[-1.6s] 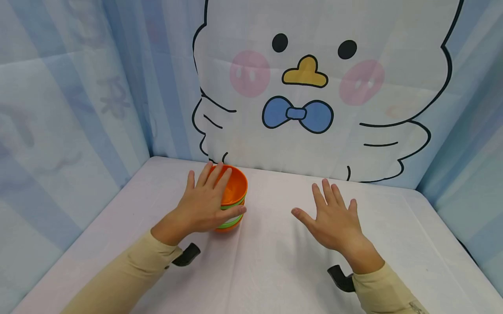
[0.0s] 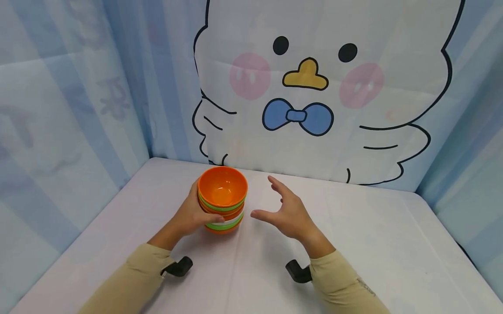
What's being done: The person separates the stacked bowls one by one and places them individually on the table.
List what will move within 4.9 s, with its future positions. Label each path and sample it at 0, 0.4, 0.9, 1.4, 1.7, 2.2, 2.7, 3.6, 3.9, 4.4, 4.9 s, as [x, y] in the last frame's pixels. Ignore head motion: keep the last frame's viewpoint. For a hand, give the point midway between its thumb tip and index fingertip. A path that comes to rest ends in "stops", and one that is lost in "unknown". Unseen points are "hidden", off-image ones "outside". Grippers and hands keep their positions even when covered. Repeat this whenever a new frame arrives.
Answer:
small orange bowl: [223, 188] [223, 188] [223, 188] [220, 186] [220, 185] [220, 184] [220, 186] [240, 166] [254, 159] [268, 170] [270, 179]
right hand: [261, 193] [243, 190] [231, 187] [229, 184] [230, 183] [230, 181] [231, 183] [251, 166] [264, 160] [276, 169] [278, 179]

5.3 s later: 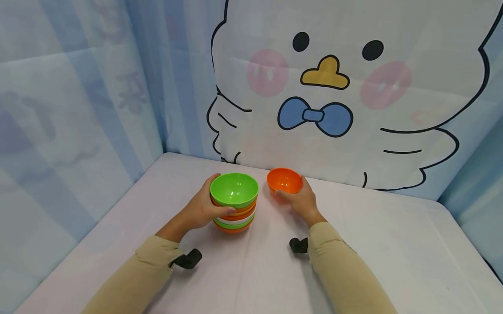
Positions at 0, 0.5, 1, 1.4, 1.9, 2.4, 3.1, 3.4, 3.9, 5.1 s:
green bowl: [234, 190] [234, 190] [234, 190] [234, 190] [234, 190] [235, 191] [246, 179] [263, 171] [300, 169] [323, 184]
right hand: [291, 182] [291, 181] [294, 179] [295, 172] [263, 180] [243, 186] [253, 178] [270, 172] [305, 170] [329, 184]

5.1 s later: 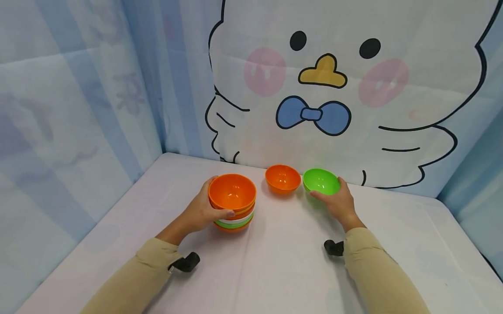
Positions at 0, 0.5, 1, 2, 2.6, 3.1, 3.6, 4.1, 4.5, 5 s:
orange bowl: [233, 192] [233, 192] [233, 192] [233, 192] [233, 192] [230, 192] [230, 191] [246, 181] [280, 181] [283, 201]
right hand: [327, 183] [324, 185] [325, 185] [299, 172] [244, 186] [238, 188] [238, 187] [255, 179] [286, 181] [289, 197]

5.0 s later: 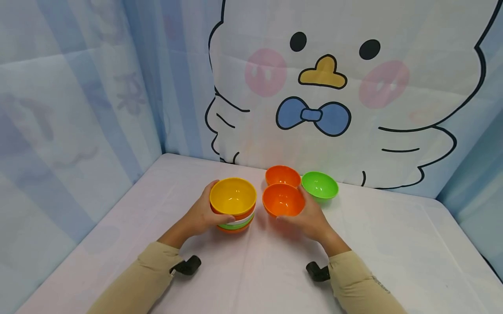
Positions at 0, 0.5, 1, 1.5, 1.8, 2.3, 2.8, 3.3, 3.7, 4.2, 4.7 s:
orange bowl: [284, 201] [280, 207] stops
yellow bowl: [233, 197] [233, 197] [233, 197] [233, 197] [233, 197] [233, 197] [233, 197] [230, 198] [242, 190] [277, 187] [313, 195]

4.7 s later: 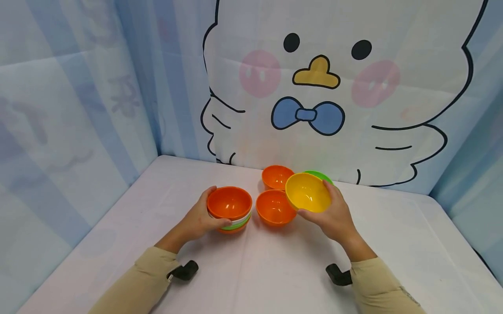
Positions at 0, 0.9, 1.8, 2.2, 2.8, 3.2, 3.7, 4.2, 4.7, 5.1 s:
yellow bowl: [308, 194] [318, 208] [317, 213] stops
right hand: [311, 193] [323, 208] [322, 212] unknown

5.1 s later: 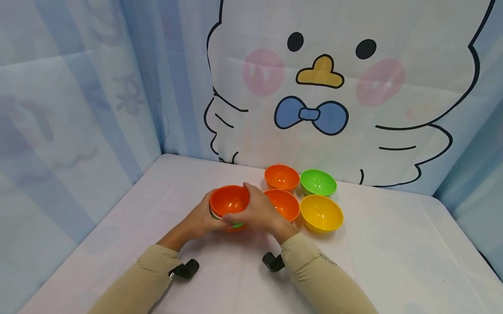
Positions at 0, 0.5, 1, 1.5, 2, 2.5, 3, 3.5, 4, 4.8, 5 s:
dark orange bowl: [230, 201] [232, 197] [254, 195] [277, 217] [279, 232] [275, 241] [275, 244] stops
right hand: [235, 197] [237, 193] [258, 192] [280, 214] [282, 229] [279, 236] [278, 240] [279, 241] [280, 241] [260, 196] [251, 190]

